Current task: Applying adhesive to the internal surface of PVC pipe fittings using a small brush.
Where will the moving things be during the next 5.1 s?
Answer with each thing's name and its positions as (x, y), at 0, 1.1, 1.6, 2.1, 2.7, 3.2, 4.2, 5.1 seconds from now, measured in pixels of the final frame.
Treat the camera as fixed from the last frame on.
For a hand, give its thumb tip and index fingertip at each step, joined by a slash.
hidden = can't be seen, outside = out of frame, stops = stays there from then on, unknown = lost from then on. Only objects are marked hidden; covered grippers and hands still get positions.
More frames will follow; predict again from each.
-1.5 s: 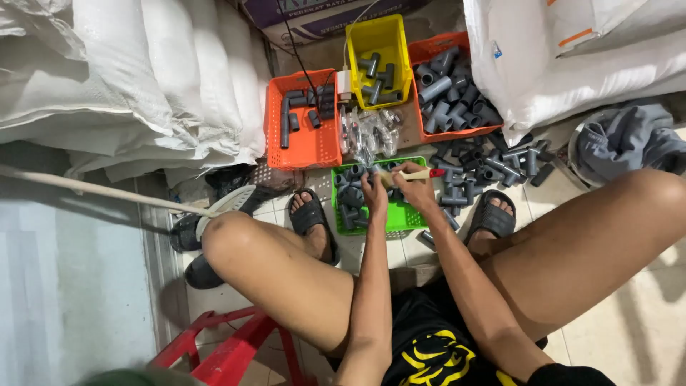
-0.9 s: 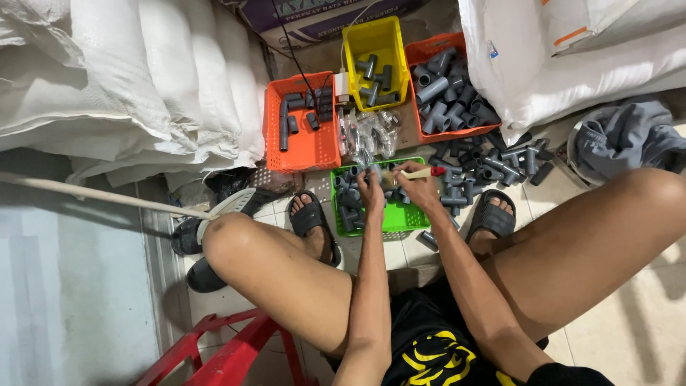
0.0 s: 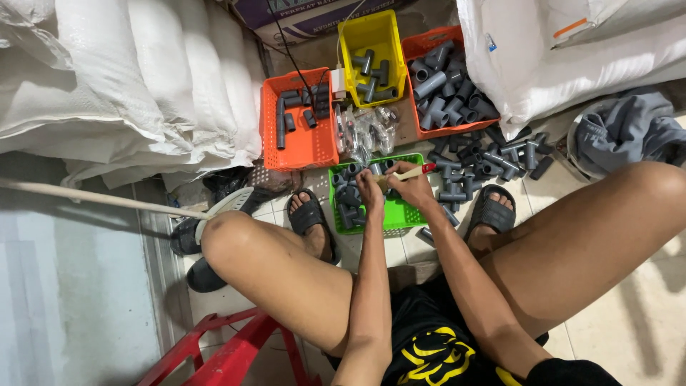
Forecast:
small brush with red-tipped handle: (407, 175) (406, 172) (410, 166) (407, 170) (407, 172) (416, 163) stops
left hand: (367, 171)/(368, 171) (382, 162)/(369, 160) (363, 166)/(363, 169) (374, 156)/(366, 161) (357, 156)/(368, 159) (373, 153)/(378, 160) (372, 154)/(382, 152) (375, 156)/(372, 150)
right hand: (388, 178)/(386, 173) (389, 170)/(386, 164) (391, 160)/(389, 153) (379, 177)/(377, 168) (389, 173)/(387, 168) (395, 155)/(397, 151) (399, 157)/(403, 154) (400, 158)/(402, 155)

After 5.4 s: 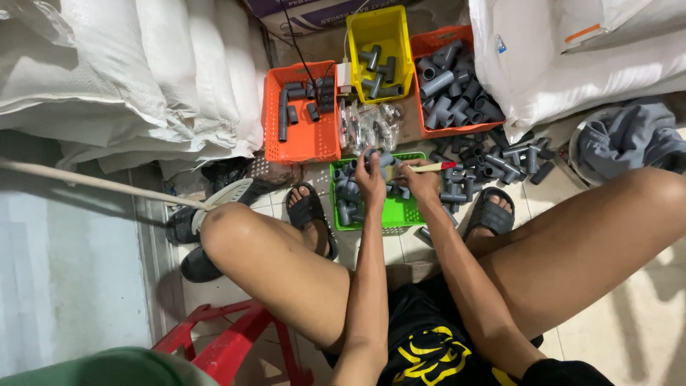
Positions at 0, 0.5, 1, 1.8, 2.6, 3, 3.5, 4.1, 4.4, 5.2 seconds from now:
small brush with red-tipped handle: (420, 168) (423, 164) (415, 167) (416, 166) (417, 161) (425, 161) (406, 171) (423, 163) (424, 165) (418, 160)
grey PVC tee fitting: (378, 160) (377, 166) (361, 163) (370, 164) (378, 159) (394, 158) (363, 160) (384, 159) (375, 157) (386, 167)
left hand: (372, 153)/(370, 146) (378, 154)/(384, 160) (370, 159)/(362, 160) (373, 150)/(369, 147) (376, 154)/(373, 150) (401, 155)/(392, 147) (366, 158)/(356, 149) (380, 154)/(375, 148) (369, 152)/(364, 146) (393, 159)/(392, 165)
right hand: (398, 166)/(399, 162) (400, 154)/(404, 153) (390, 167)/(391, 163) (393, 157)/(397, 153) (396, 152)/(400, 145) (408, 150)/(411, 145) (383, 167)/(384, 162) (401, 154)/(402, 151) (403, 152)/(404, 151) (402, 149)/(406, 145)

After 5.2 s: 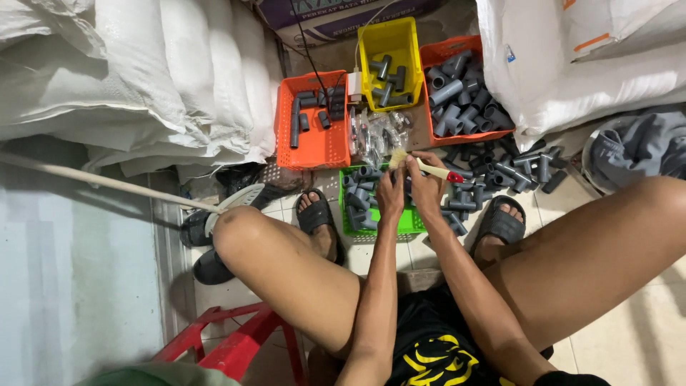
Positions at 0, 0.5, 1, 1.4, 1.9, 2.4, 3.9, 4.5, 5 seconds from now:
small brush with red-tipped handle: (424, 167) (422, 170) (430, 164) (423, 168) (422, 170) (432, 166) (445, 155) (438, 164) (431, 164)
grey PVC tee fitting: (393, 174) (372, 172) (382, 181) (380, 182) (377, 169) (371, 161) (386, 160) (380, 155) (379, 151)
left hand: (400, 166)/(400, 172) (391, 165)/(385, 160) (388, 178)/(394, 147) (387, 177)/(369, 146) (368, 165)/(375, 159) (377, 155)/(372, 161) (397, 154)/(390, 155) (381, 153)/(373, 156) (382, 153)/(378, 156)
right hand: (409, 156)/(413, 152) (395, 166)/(398, 162) (405, 161)/(408, 157) (396, 167)/(401, 162) (395, 172)/(397, 167) (411, 155)/(415, 154) (427, 142)/(430, 139) (416, 152)/(421, 149) (412, 156)/(415, 153)

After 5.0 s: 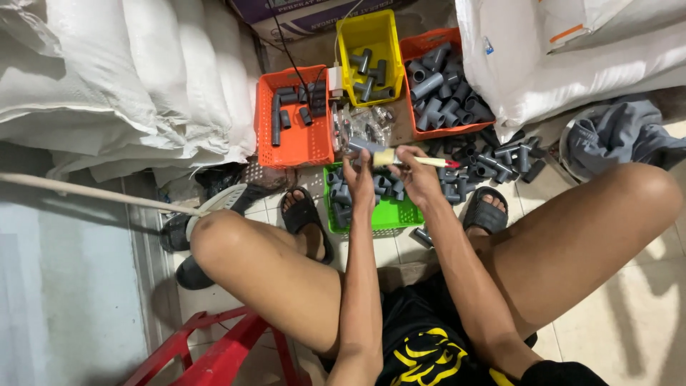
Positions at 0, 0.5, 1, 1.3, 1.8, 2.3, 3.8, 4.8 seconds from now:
small brush with red-tipped handle: (416, 160) (408, 170) (420, 159) (409, 166) (411, 162) (418, 156) (402, 164) (397, 166)
grey PVC tee fitting: (363, 148) (372, 154) (359, 156) (366, 163) (372, 161) (385, 175) (358, 164) (359, 168)
left hand: (367, 150)/(362, 153) (383, 151)/(371, 155) (353, 150)/(355, 152) (376, 155)/(370, 146) (384, 161)/(362, 153) (374, 160)/(382, 167) (354, 156)/(362, 167) (348, 159)/(354, 155)
right hand: (397, 152)/(400, 148) (393, 154)/(392, 151) (401, 148)/(405, 142) (381, 159)/(385, 152) (392, 156)/(397, 152) (395, 147)/(399, 140) (378, 160)/(381, 155) (365, 164)/(366, 159)

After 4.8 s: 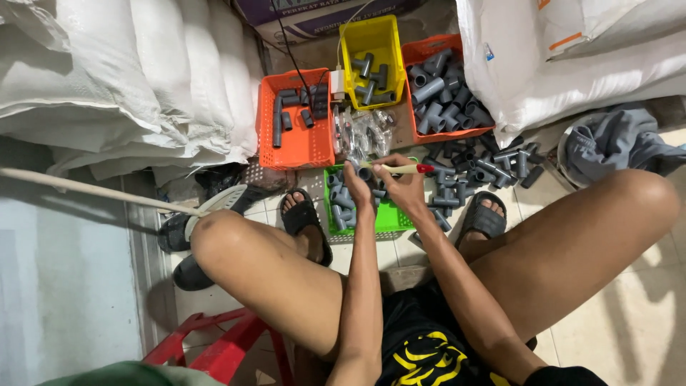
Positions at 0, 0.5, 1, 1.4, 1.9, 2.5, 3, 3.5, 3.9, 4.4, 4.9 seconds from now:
small brush with red-tipped handle: (401, 169) (414, 162) (405, 169) (426, 155) (403, 170) (415, 162) (412, 164) (400, 169) (423, 163) (419, 161) (408, 162)
grey PVC tee fitting: (362, 172) (370, 175) (363, 177) (383, 176) (356, 167) (362, 164) (374, 160) (361, 162) (368, 158) stops
left hand: (351, 162)/(357, 158) (376, 166)/(378, 166) (355, 168)/(364, 160) (379, 167)/(384, 167) (367, 153)/(357, 163) (367, 147)/(364, 148) (389, 153)/(379, 150) (349, 148)/(349, 146) (363, 152)/(356, 156) (355, 159)/(360, 161) (356, 158)/(353, 159)
right hand: (369, 166)/(370, 162) (392, 156)/(395, 151) (381, 177)/(384, 168) (399, 148)/(403, 143) (380, 180)/(379, 170) (389, 157)/(395, 152) (397, 154)/(399, 150) (376, 164)/(378, 157) (404, 152)/(408, 148) (393, 155)/(398, 152) (384, 162)/(389, 157)

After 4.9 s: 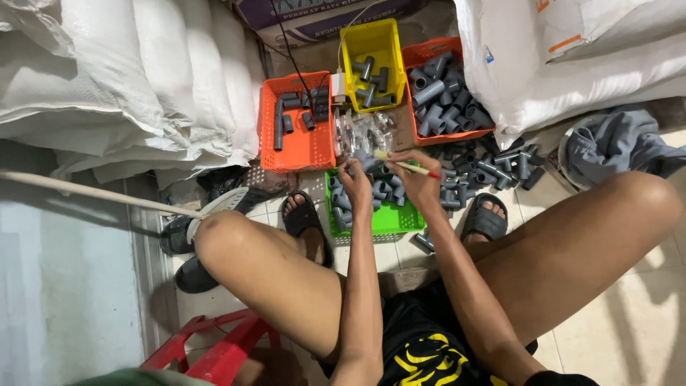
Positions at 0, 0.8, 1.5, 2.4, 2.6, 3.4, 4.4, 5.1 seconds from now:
small brush with red-tipped handle: (407, 165) (420, 163) (426, 163) (422, 160) (457, 138) (435, 165) (422, 168) (406, 177)
grey PVC tee fitting: (367, 164) (370, 161) (380, 168) (401, 157) (445, 123) (446, 112) stops
orange plastic basket with a few fittings: (297, 122) (297, 122) (297, 122) (297, 122) (297, 122) (297, 122) (303, 155) (305, 178)
left hand: (355, 161)/(353, 162) (357, 165)/(371, 172) (373, 169)/(384, 175) (389, 163)/(383, 159) (372, 169)/(363, 166) (322, 151)/(323, 162) (342, 185)/(336, 193) (337, 218)/(327, 227)
right hand: (383, 165)/(388, 160) (394, 156)/(401, 147) (401, 152)/(410, 145) (414, 156)/(412, 153) (445, 133)/(457, 128) (422, 163)/(434, 160) (411, 166)/(401, 167) (395, 176)/(388, 181)

